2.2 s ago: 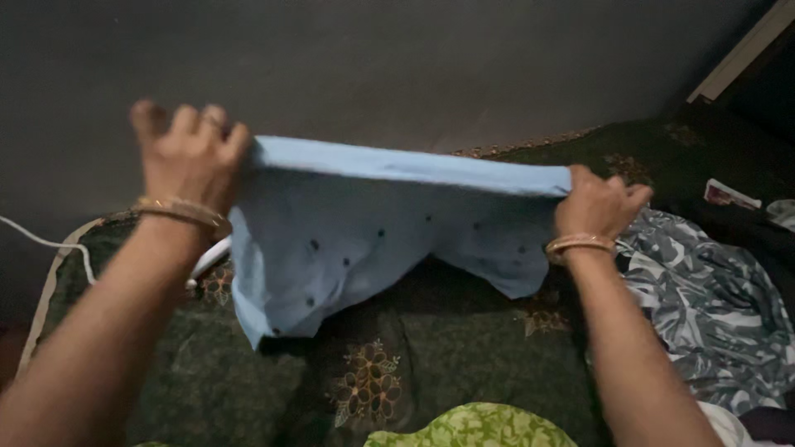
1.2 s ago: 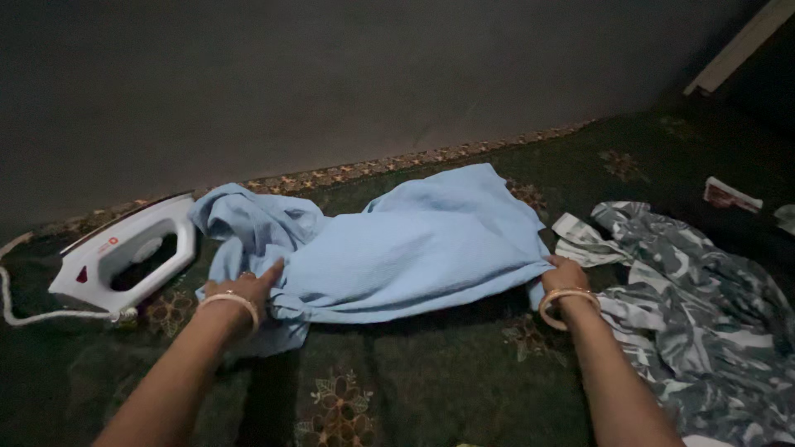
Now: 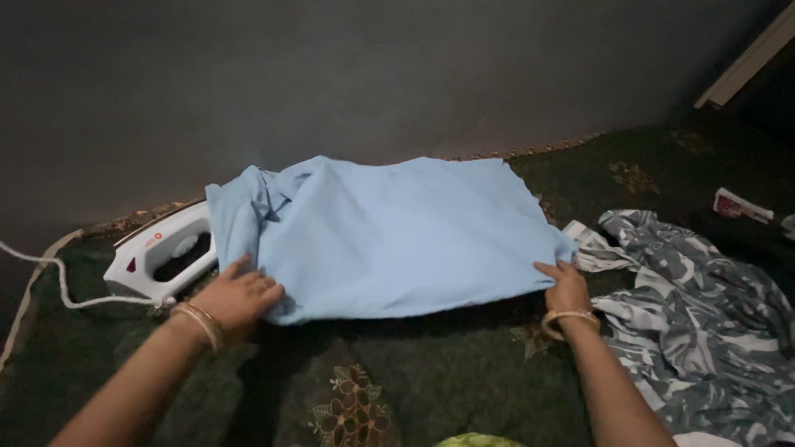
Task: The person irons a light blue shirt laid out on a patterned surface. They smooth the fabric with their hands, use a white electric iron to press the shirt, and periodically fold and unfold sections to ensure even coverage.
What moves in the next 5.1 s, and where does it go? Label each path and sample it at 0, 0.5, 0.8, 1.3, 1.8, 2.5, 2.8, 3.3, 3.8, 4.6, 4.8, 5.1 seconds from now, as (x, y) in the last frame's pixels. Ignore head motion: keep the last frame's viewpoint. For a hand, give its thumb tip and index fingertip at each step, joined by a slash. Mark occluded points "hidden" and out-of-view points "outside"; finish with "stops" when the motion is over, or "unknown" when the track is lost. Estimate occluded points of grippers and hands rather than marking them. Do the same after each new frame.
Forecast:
light blue shirt: (391, 242) (383, 267) (381, 273) (379, 272) (373, 275) stops
left hand: (253, 313)/(281, 290) (250, 380)/(248, 368) (284, 356)/(264, 343) (262, 268)/(242, 244) (241, 262)/(230, 266) (356, 359)/(357, 318) (346, 359)/(340, 318) (373, 329)/(366, 286) (308, 278)/(280, 253) (371, 246)/(362, 222) (374, 238)/(367, 217) (379, 227)/(370, 206)
right hand: (559, 287)/(537, 264) (545, 336)/(544, 332) (537, 356)/(537, 336) (457, 319)/(461, 299) (437, 303)/(473, 288) (492, 320)/(533, 318) (505, 326)/(551, 319) (399, 330)/(412, 295) (481, 283)/(501, 265) (447, 244)/(459, 226) (449, 239)/(458, 221) (459, 226)/(469, 211)

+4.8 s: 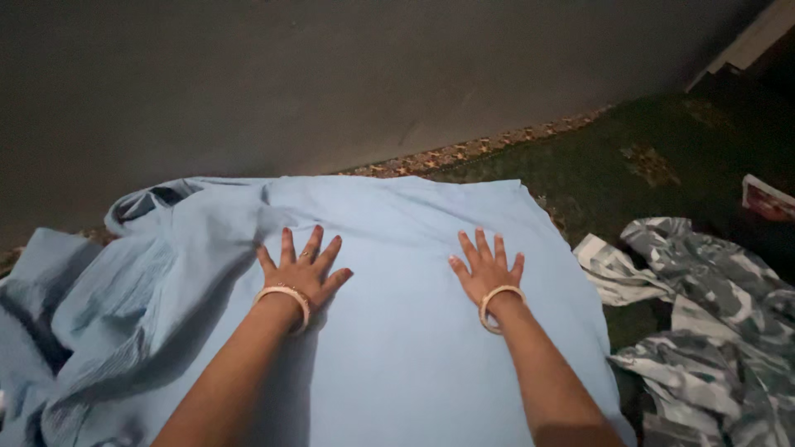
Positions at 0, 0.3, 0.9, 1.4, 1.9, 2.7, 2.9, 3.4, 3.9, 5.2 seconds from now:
left hand: (347, 273)/(336, 237) (353, 254)/(341, 219) (302, 221)/(310, 190) (313, 222)/(308, 195) (324, 225)/(315, 201) (344, 274)/(328, 237) (302, 265)/(280, 230) (312, 361)/(306, 305) (228, 392)/(218, 325) outside
right hand: (452, 261)/(462, 234) (464, 241)/(476, 217) (500, 218)/(509, 198) (494, 221)/(510, 195) (511, 210)/(541, 189) (443, 248)/(463, 222) (450, 265)/(465, 235) (406, 323)/(424, 284) (382, 344)/(413, 306) (59, 323)/(102, 287)

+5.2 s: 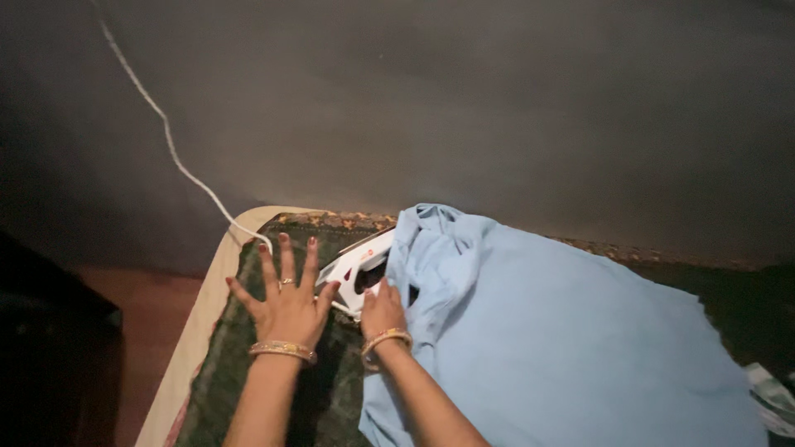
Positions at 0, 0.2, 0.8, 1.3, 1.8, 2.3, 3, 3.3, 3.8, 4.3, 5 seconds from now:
light blue shirt: (540, 348) (540, 348) (540, 348) (540, 348) (540, 348) (540, 348) (540, 348) (540, 348) (543, 347) (541, 348) (523, 372)
white electric iron: (364, 273) (360, 269) (347, 276) (336, 277) (519, 284) (578, 357) (628, 394) outside stops
left hand: (335, 285)/(312, 243) (331, 285)/(306, 243) (311, 283)/(278, 240) (293, 263)/(238, 227) (407, 291)/(378, 242) (392, 340)/(360, 316) (380, 347)/(353, 334) (357, 347)/(349, 339) (382, 352)/(369, 325) (332, 358)/(326, 348) (304, 337)/(282, 325)
right hand: (368, 293)/(386, 278) (364, 288)/(398, 277) (354, 297)/(392, 285) (352, 277)/(366, 258) (509, 284)/(518, 274) (563, 352)/(558, 356) (563, 361)/(594, 343) (481, 382)/(486, 356) (417, 441)/(429, 380) (397, 426)/(387, 396) (401, 446)/(379, 403)

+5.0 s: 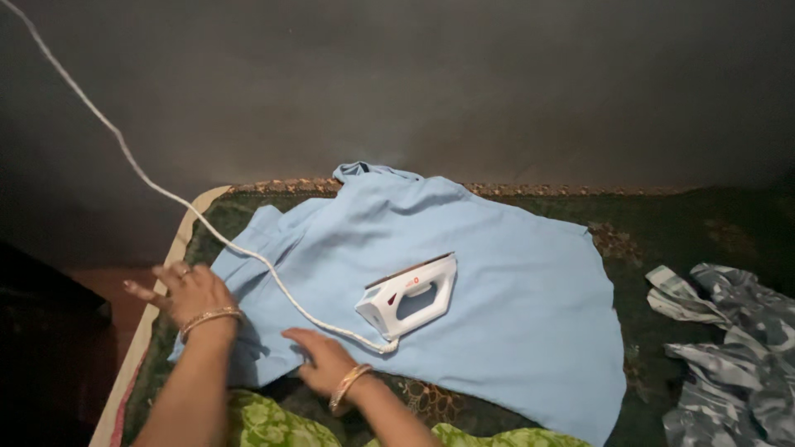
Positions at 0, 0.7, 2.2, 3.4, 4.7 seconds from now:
light blue shirt: (416, 296) (410, 299) (396, 278) stops
left hand: (216, 287)/(196, 280) (299, 281)/(299, 255) (238, 195)/(210, 203) (325, 251)/(321, 218) (327, 311)/(329, 280)
right hand: (304, 365)/(283, 332) (510, 330)/(521, 310) (457, 258)/(463, 240) (460, 276)/(476, 253) (474, 324)/(487, 309)

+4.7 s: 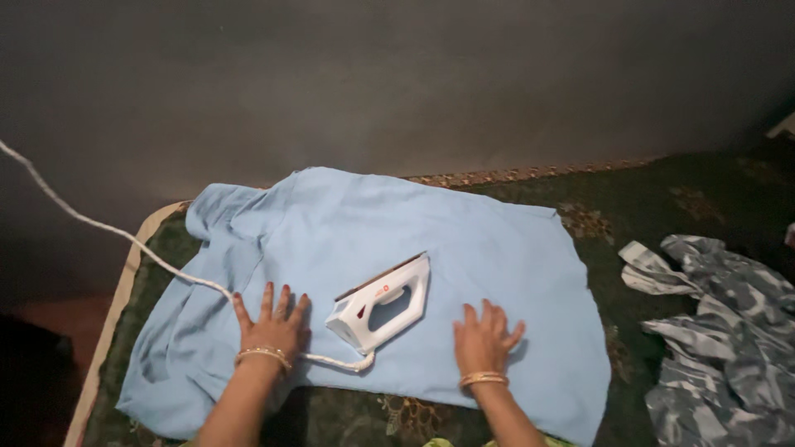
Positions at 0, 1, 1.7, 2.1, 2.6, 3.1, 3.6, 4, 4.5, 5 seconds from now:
white electric iron: (381, 305) (392, 298) (411, 303) (436, 293) (470, 295) (494, 311) (523, 307) (538, 326) (530, 336) (473, 329)
left hand: (303, 330)/(304, 297) (296, 334)/(282, 328) (327, 309)/(319, 271) (312, 318)/(293, 283) (365, 330)/(350, 292) (420, 323)/(409, 287) (445, 324)/(434, 289) (440, 323)/(430, 290) (400, 327)/(390, 293) (326, 343)/(324, 304)
right hand: (457, 326)/(468, 309) (416, 296)/(432, 295) (407, 290)/(416, 283) (434, 279)/(450, 265) (469, 282)/(486, 267) (495, 301)/(510, 285) (521, 299)/(539, 285) (536, 312)/(560, 305) (521, 310)/(526, 318) (460, 307)/(467, 315)

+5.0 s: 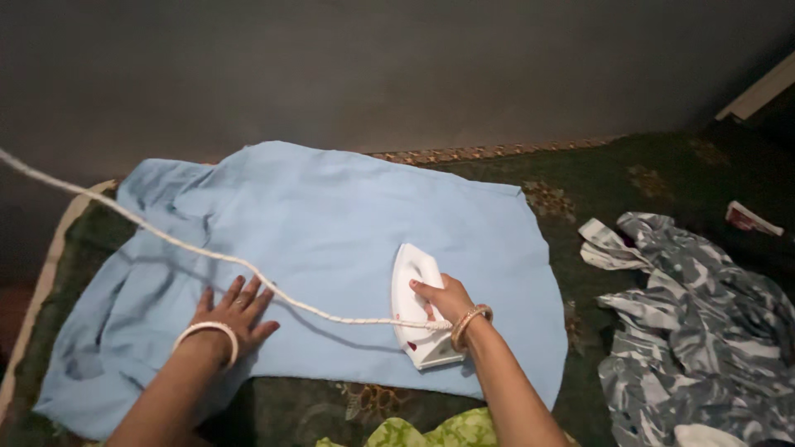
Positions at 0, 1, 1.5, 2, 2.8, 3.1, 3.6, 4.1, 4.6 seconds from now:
white electric iron: (422, 305) (307, 299) (251, 303) (273, 324) (303, 309) (306, 311) (304, 299) (330, 317) (383, 322)
left hand: (271, 326)/(268, 286) (177, 289)/(144, 263) (183, 292)/(172, 259) (165, 296)/(162, 263) (232, 319)/(223, 287) (235, 321)/(229, 288) (248, 324)/(240, 291) (248, 328)/(236, 286) (268, 311)/(264, 283)
right hand: (410, 284)/(418, 291) (296, 290)/(305, 287) (239, 297)/(249, 292) (264, 327)/(269, 315) (281, 301)/(294, 296) (285, 303)/(300, 298) (287, 283)/(303, 282) (316, 298)/(331, 299) (372, 302)/(385, 306)

